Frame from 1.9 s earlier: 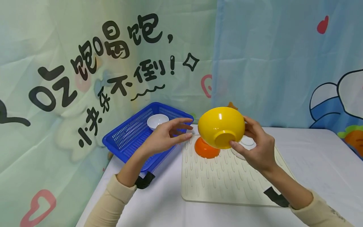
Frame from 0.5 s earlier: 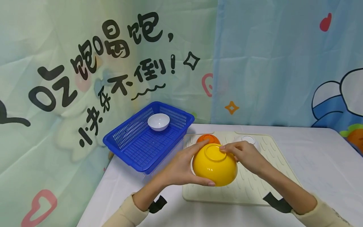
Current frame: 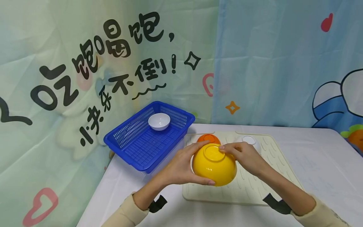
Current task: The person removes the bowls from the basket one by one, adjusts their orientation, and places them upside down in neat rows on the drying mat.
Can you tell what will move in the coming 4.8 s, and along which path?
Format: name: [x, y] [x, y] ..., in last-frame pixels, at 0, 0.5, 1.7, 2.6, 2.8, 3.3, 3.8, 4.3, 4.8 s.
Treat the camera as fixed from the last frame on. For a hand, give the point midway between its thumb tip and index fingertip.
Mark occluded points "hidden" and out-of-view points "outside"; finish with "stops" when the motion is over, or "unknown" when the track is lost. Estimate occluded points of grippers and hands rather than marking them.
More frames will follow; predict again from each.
yellow bowl: [214, 165] [213, 163] [217, 165] [216, 177] [216, 179] stops
left hand: [222, 158] [221, 157] [225, 160] [223, 170] [222, 172] [222, 172] [221, 173] [221, 170] [200, 118]
right hand: [229, 146] [229, 144] [230, 155] [227, 166] [226, 167] stops

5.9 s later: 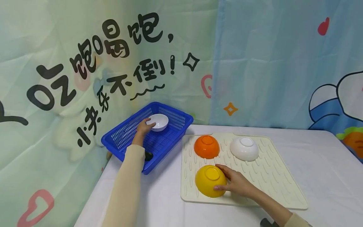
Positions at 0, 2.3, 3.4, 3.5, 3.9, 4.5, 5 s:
white bowl: [158, 122] [157, 122] [163, 112] [167, 112] [186, 126] [209, 161] [210, 168]
left hand: [167, 120] [168, 125] [169, 115] [172, 115] [186, 126] [203, 151] [204, 157]
right hand: [224, 171] [224, 172] [227, 165] [228, 157] [229, 144] [233, 164] [236, 171]

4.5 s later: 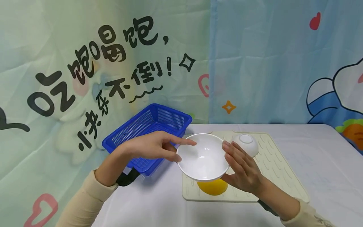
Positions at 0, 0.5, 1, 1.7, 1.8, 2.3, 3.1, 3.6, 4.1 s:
white bowl: [203, 157] [205, 164] [204, 163] [209, 159] [210, 158] [216, 146] [213, 162] [212, 175] [212, 178]
left hand: [200, 149] [201, 155] [200, 155] [197, 140] [196, 137] [200, 135] [210, 153] [215, 164] [218, 171]
right hand: [228, 160] [231, 166] [229, 165] [232, 161] [233, 159] [238, 144] [229, 143] [226, 153] [224, 155]

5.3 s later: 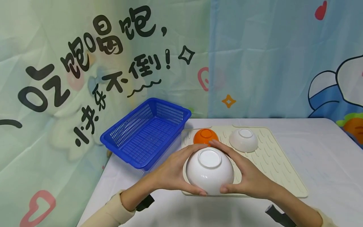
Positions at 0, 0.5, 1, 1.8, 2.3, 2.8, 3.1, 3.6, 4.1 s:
white bowl: [210, 171] [212, 172] [228, 166] [265, 162] [264, 170] [261, 173] stops
left hand: [215, 165] [218, 166] [233, 161] [268, 157] [267, 165] [264, 168] stops
right hand: [225, 162] [226, 166] [241, 161] [273, 153] [271, 160] [268, 164] stops

